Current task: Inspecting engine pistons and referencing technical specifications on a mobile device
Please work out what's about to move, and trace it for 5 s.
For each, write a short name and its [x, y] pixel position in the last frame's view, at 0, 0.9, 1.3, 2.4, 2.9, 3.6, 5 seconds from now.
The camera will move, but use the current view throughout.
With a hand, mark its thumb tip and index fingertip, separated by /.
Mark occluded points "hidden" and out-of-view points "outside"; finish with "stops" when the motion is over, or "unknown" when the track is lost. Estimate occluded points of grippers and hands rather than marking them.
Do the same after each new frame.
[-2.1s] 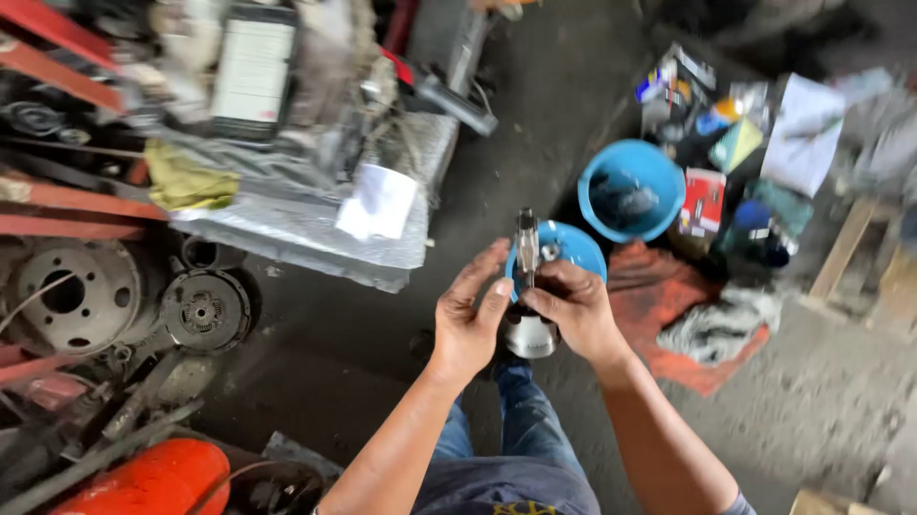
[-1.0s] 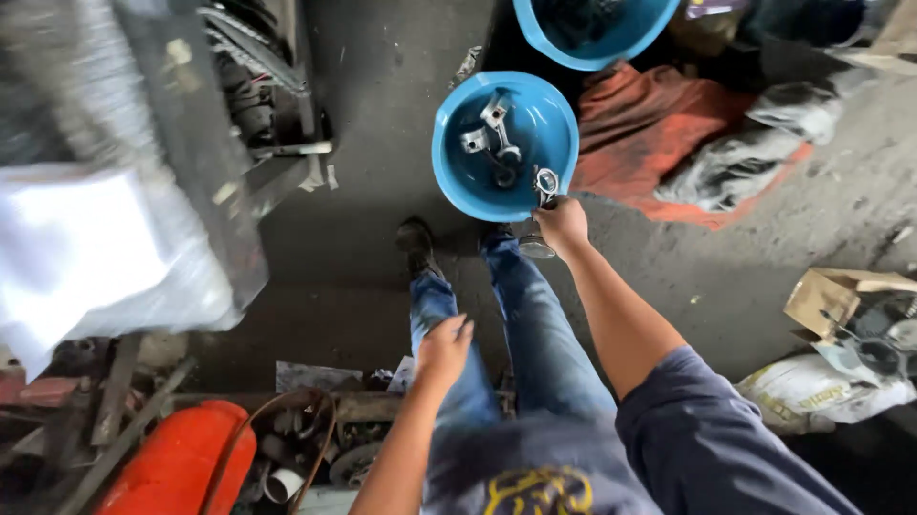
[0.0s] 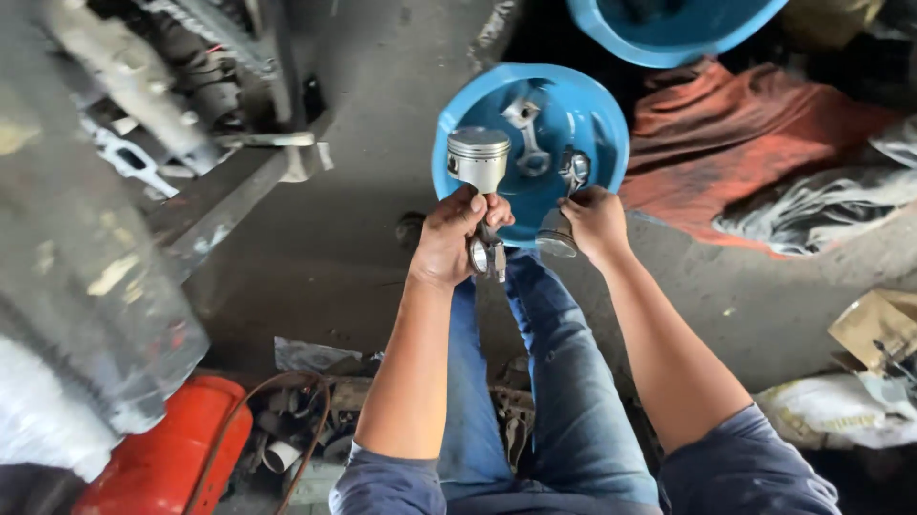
metal piston with connecting rod: [563, 219] [546, 189] [536, 177] stops
metal piston with connecting rod: [480, 186] [408, 180] [453, 178] [501, 148] [492, 151] stops
metal piston with connecting rod: [524, 122] [524, 122] [524, 122] [579, 187] [600, 317] outside hidden
left hand: [486, 198]/[492, 204] [432, 187]/[427, 202] [469, 192]/[459, 204] [511, 167]/[499, 157] [398, 412]/[395, 407] outside outside
right hand: [558, 198]/[568, 200] [546, 175]/[562, 174] [536, 166]/[556, 164] [547, 202]/[563, 189] [547, 342]/[565, 302] outside unknown

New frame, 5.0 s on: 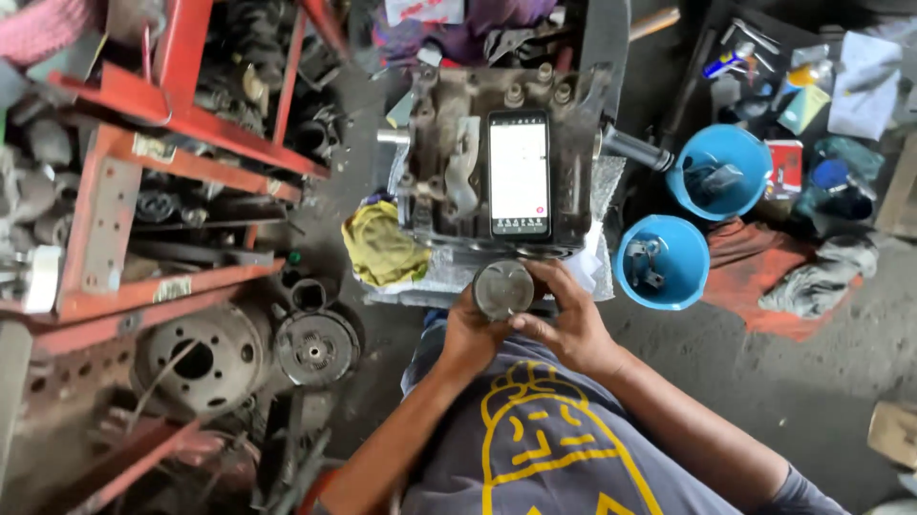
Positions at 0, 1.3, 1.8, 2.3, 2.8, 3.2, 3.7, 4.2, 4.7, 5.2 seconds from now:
metal piston with connecting rod: [503, 292] [517, 290] [536, 320] [520, 310] [531, 305] [496, 314] [494, 343] [469, 372] [395, 443] [350, 486]
left hand: [524, 315]/[513, 292] [531, 299]/[525, 285] [542, 348]/[537, 307] [567, 345]/[523, 294] [559, 332]/[511, 275] [545, 330]/[499, 278] [540, 358]/[489, 311] [510, 399]/[472, 342] [420, 468]/[389, 419] outside/[342, 463]
right hand: [508, 323]/[521, 259] [542, 312]/[533, 241] [549, 357]/[522, 283] [551, 343]/[523, 263] [537, 337]/[530, 263] [566, 333]/[541, 297] [591, 316]/[575, 305] [566, 360]/[556, 339] [521, 398]/[520, 398] [547, 431]/[553, 427]

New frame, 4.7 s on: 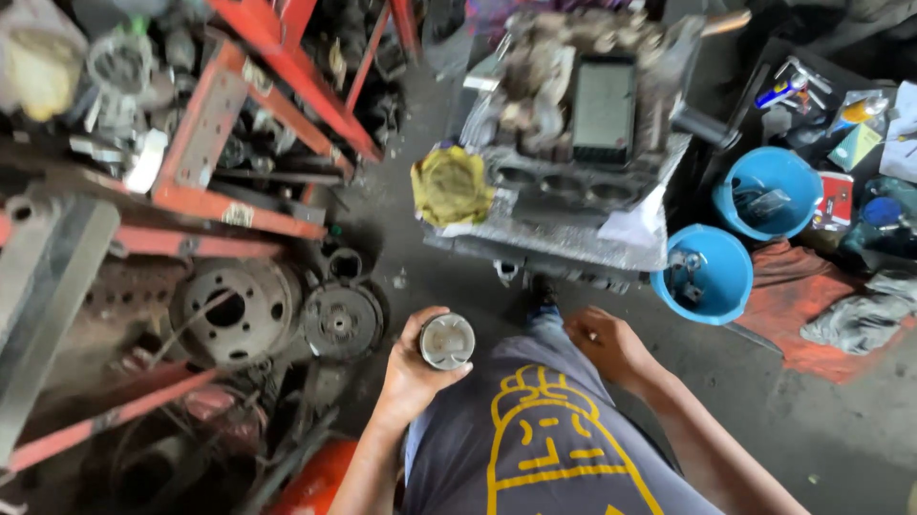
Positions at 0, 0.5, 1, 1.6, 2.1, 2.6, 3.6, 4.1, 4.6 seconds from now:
metal piston with connecting rod: [447, 342] [393, 383] [410, 381] [479, 319] [567, 248] [589, 237] [580, 228] [551, 234] [550, 238]
left hand: [469, 368]/[446, 315] [421, 412]/[392, 355] [435, 414]/[412, 353] [504, 350]/[488, 285] [603, 276]/[562, 220] [639, 248]/[586, 207] [620, 241]/[571, 215] [591, 247]/[544, 220] [589, 252]/[545, 226]
right hand: [569, 329]/[567, 333] [578, 397]/[584, 395] [588, 395]/[596, 395] [577, 352]/[574, 331] [620, 277]/[601, 254] [606, 254]/[605, 249] [645, 221]/[629, 208] [649, 169]/[642, 143] [643, 169]/[624, 123]

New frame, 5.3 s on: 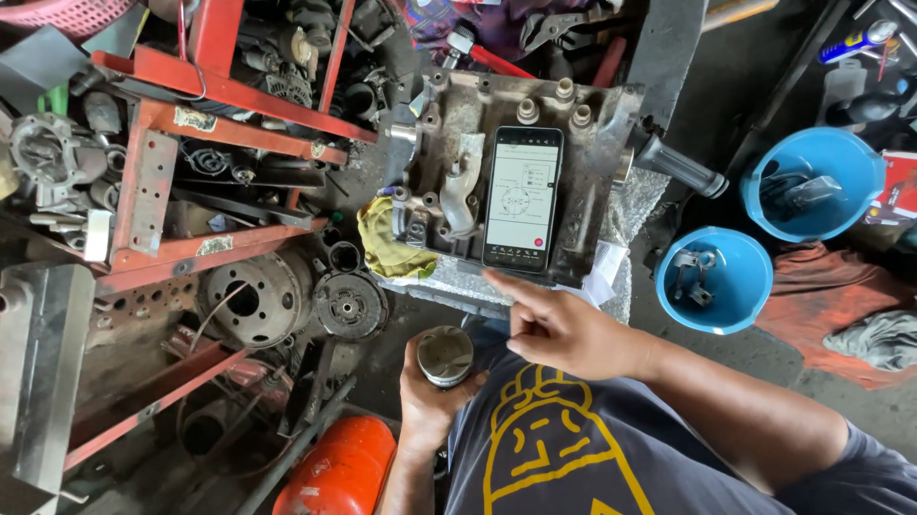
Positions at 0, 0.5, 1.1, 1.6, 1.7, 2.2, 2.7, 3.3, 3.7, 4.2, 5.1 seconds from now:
metal piston with connecting rod: [444, 356] [447, 344] [456, 329] [450, 322] [442, 321] [443, 317] [414, 309] [403, 318] [418, 323] [427, 317] [381, 306]
left hand: [483, 376]/[447, 335] [485, 363]/[447, 323] [493, 350]/[457, 309] [486, 344]/[448, 301] [478, 343]/[441, 300] [458, 346]/[444, 296] [430, 343]/[415, 292] [431, 345]/[401, 301] [444, 349]/[415, 306] [449, 344]/[421, 300] [395, 337]/[379, 283]
right hand: [513, 346]/[483, 271] [553, 313]/[542, 304] [556, 306]/[542, 292] [554, 307]/[540, 293] [556, 306]/[542, 292] [539, 296]/[532, 283] [532, 290]/[525, 272] [529, 296]/[524, 277] [528, 297]/[523, 278] [534, 283]/[527, 275] [492, 218]/[538, 181]

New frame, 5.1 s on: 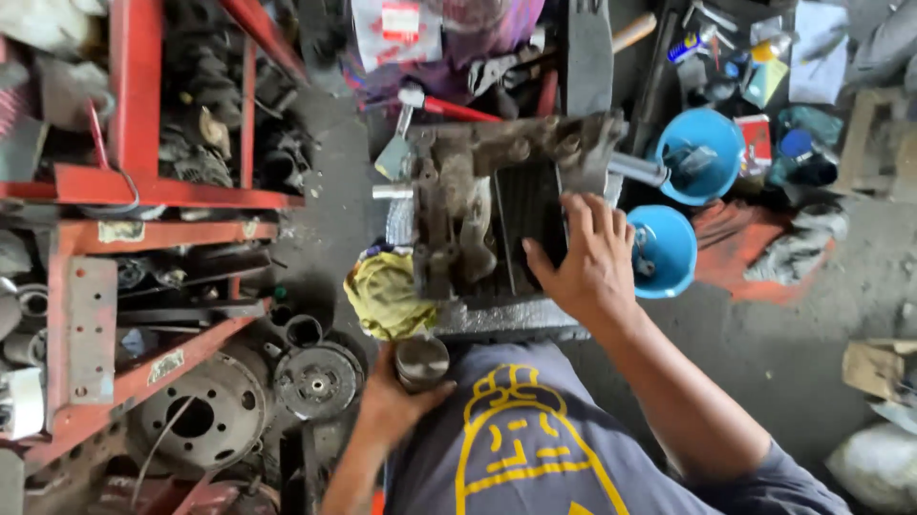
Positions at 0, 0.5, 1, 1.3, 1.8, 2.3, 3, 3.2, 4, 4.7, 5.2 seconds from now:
metal piston with connecting rod: [421, 362] [355, 350] [356, 349] [362, 360] [405, 375] [427, 389] [430, 382] [439, 368] [480, 358] stops
left hand: [450, 388]/[408, 340] [386, 377]/[353, 338] [384, 377]/[355, 335] [393, 387]/[360, 347] [438, 397]/[396, 360] [461, 405]/[409, 368] [465, 400]/[416, 360] [472, 393]/[429, 352] [507, 395]/[486, 345] stops
right hand: [529, 245]/[563, 201] [500, 234]/[572, 182] [502, 235]/[567, 183] [537, 260]/[557, 224] [557, 259]/[559, 237] [553, 269]/[551, 242] [569, 270]/[570, 243] [635, 251]/[626, 242] [597, 411]/[589, 417] [611, 402]/[605, 407] [614, 406]/[611, 411]

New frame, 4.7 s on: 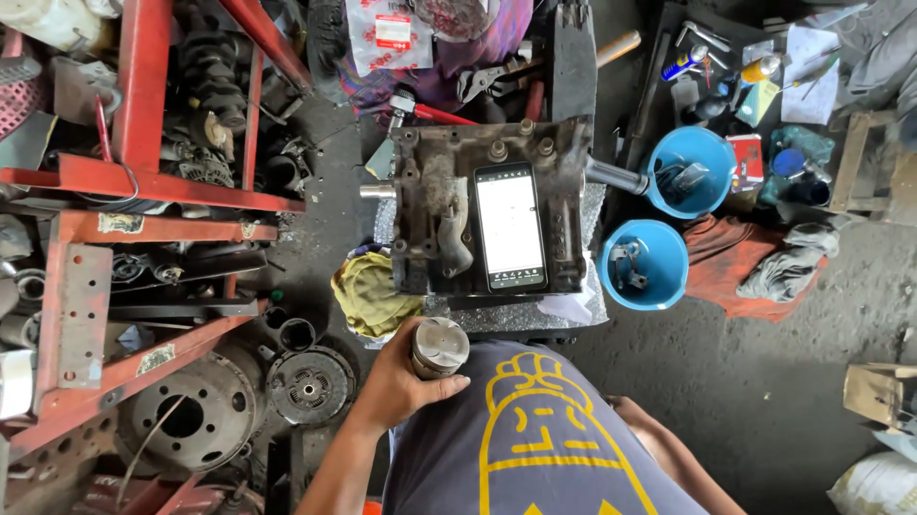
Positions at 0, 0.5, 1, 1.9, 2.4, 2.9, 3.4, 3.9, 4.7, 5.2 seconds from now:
metal piston with connecting rod: [438, 348] [444, 349] [446, 341] [450, 343] [445, 345] [413, 359] [365, 367] [335, 367] [389, 363] [432, 386]
left hand: [466, 382]/[447, 337] [471, 384]/[453, 337] [470, 377]/[452, 331] [475, 376]/[457, 331] [469, 380]/[451, 334] [438, 393]/[422, 351] [383, 403]/[376, 355] [356, 401]/[344, 359] [410, 396]/[396, 352] [463, 412]/[430, 370]
right hand: [593, 410]/[588, 415] [596, 414]/[593, 419] [595, 414]/[593, 418] [597, 409]/[592, 411] [608, 408]/[601, 415] [594, 420]/[584, 424] [561, 429]/[551, 424] [547, 401]/[536, 402] [556, 395]/[547, 393] [601, 382]/[595, 377]

